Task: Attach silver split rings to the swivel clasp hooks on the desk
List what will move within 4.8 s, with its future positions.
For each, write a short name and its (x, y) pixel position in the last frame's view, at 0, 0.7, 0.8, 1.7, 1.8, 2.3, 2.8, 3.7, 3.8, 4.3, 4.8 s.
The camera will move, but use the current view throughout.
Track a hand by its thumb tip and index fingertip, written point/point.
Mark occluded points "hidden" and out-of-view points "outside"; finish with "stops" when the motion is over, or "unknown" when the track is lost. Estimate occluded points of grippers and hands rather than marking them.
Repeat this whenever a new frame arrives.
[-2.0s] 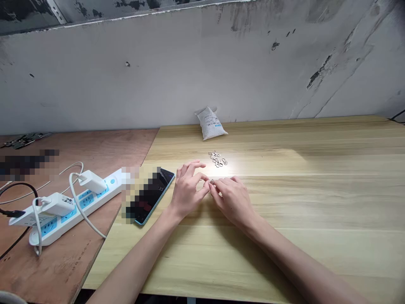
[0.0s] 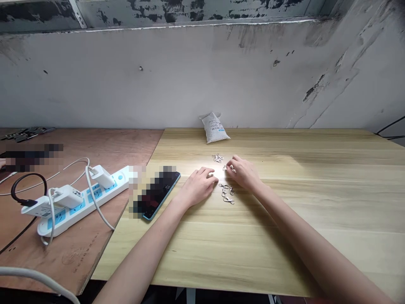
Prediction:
silver swivel clasp hook: (225, 168) (216, 176) (215, 177) (216, 179) (216, 178) (215, 180) (214, 180) (211, 180) (214, 179) (215, 178) (217, 181)
left hand: (213, 184)/(218, 183) (215, 178)/(215, 181) (214, 178)/(215, 180) (215, 180)/(215, 182) (216, 180)/(216, 182) (215, 183)/(216, 185) (213, 183)/(214, 185) (208, 176)/(209, 177) (211, 178)/(212, 180) (211, 175)/(212, 178) (215, 182)/(216, 183)
right hand: (228, 166)/(228, 169) (217, 177)/(215, 181) (216, 179)/(215, 180) (218, 179)/(214, 182) (219, 179)/(215, 184) (219, 181)/(214, 183) (218, 183)/(213, 186) (219, 182)/(219, 184) (218, 182)/(216, 178) (220, 186)/(219, 189) (219, 183)/(216, 182)

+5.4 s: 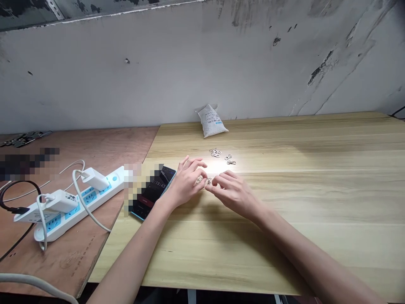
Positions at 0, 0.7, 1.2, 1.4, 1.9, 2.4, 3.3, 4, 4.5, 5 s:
silver swivel clasp hook: (209, 182) (212, 174) (224, 179) (224, 179) (224, 179) hidden hidden hidden hidden hidden
silver swivel clasp hook: (232, 163) (232, 163) (232, 163) (232, 163) (227, 166) (214, 173) (214, 174) (213, 174) (211, 177) (214, 175)
left hand: (206, 179)/(206, 181) (206, 174)/(209, 175) (200, 175)/(202, 177) (202, 177)/(203, 178) (206, 176)/(207, 177) (212, 178)/(212, 178) (213, 177)/(214, 180) (210, 175)/(210, 178) (207, 177)/(207, 179) (212, 176)/(212, 175)
right hand: (215, 186)/(205, 190) (220, 176)/(215, 175) (228, 176)/(225, 178) (233, 173)/(229, 176) (229, 165)/(228, 168) (215, 172)/(215, 178) (215, 176)/(211, 176) (215, 175)/(215, 179) stops

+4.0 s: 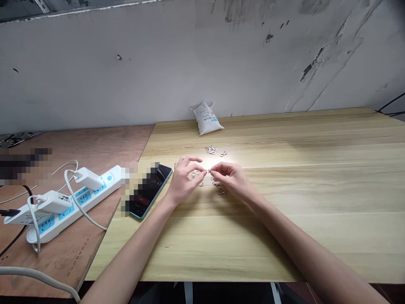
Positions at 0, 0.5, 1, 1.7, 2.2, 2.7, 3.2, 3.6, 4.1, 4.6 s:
silver swivel clasp hook: (208, 171) (206, 173) (209, 171) (205, 174) (208, 172) (207, 171) (209, 170) (207, 168) (218, 167) (220, 172)
left hand: (206, 172)/(206, 175) (203, 174)/(203, 175) (207, 173)/(207, 172) (203, 175)/(202, 176) (208, 172)/(208, 177) (205, 171)/(206, 174) (208, 172)/(209, 172) (205, 169)/(206, 172) (202, 173)/(202, 175) (193, 176)/(196, 177)
right hand: (210, 171)/(211, 175) (208, 173)/(207, 178) (210, 171)/(208, 175) (207, 174)/(204, 178) (208, 173)/(208, 176) (209, 172)/(207, 175) (211, 169)/(208, 171) (211, 168)/(208, 170) (219, 167)/(215, 163) (220, 160)/(219, 164)

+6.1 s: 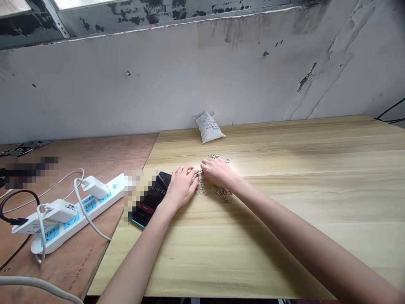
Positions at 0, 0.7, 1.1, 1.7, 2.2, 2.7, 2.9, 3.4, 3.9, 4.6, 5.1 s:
silver swivel clasp hook: (201, 172) (207, 178) (209, 180) (211, 176) (211, 174) (210, 176) (210, 176) (206, 177) (209, 179) (217, 185) hidden
left hand: (197, 178)/(200, 173) (205, 181)/(205, 180) (207, 179)/(208, 180) (208, 177)/(210, 177) (210, 177)/(212, 179) (209, 180)/(212, 181) (209, 180)/(211, 181) (202, 176)/(204, 177) (206, 178)/(209, 179) (199, 179)/(199, 180) (198, 182)/(200, 183)
right hand: (206, 169)/(206, 173) (211, 177)/(210, 180) (213, 183)/(211, 183) (213, 177)/(209, 186) (216, 175)/(210, 176) (215, 176)/(212, 179) (215, 177)/(212, 180) (213, 178)/(209, 173) (212, 181)/(213, 186) (220, 182)/(215, 185) (234, 164)/(228, 158)

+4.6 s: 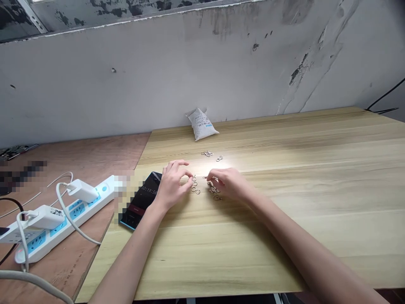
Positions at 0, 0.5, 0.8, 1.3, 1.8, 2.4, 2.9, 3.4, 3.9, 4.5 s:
silver swivel clasp hook: (220, 159) (220, 159) (218, 165) (207, 168) (203, 171) (203, 177) (199, 179) (200, 175) (195, 175) hidden
left hand: (191, 177)/(191, 179) (190, 181)/(192, 182) (191, 180)/(193, 181) (204, 182)/(205, 177) (202, 177)/(203, 178) (199, 178)/(202, 179) (195, 177)/(198, 178) (195, 177)/(197, 178) (192, 176)/(194, 176) (187, 180)/(191, 181)
right hand: (213, 180)/(208, 183) (227, 161)/(221, 155) (225, 162)/(227, 167) (206, 168)/(207, 173) (203, 170)/(202, 175) (210, 173)/(205, 177) (206, 184)/(200, 187) (206, 177)/(202, 176) (208, 182)/(196, 179) (212, 174)/(208, 174)

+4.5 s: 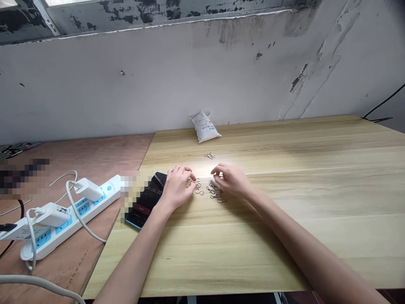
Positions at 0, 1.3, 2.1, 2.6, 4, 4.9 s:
silver swivel clasp hook: (208, 155) (205, 178) (202, 176) (204, 176) (201, 180) (207, 177)
left hand: (191, 181)/(194, 182) (204, 177)/(204, 181) (201, 176)/(201, 179) (202, 178)/(203, 181) stops
right hand: (215, 176)/(212, 176) (206, 179)/(206, 183) (207, 181)/(200, 177) (208, 179)/(206, 180) (209, 185)/(200, 184) (214, 177)/(209, 179)

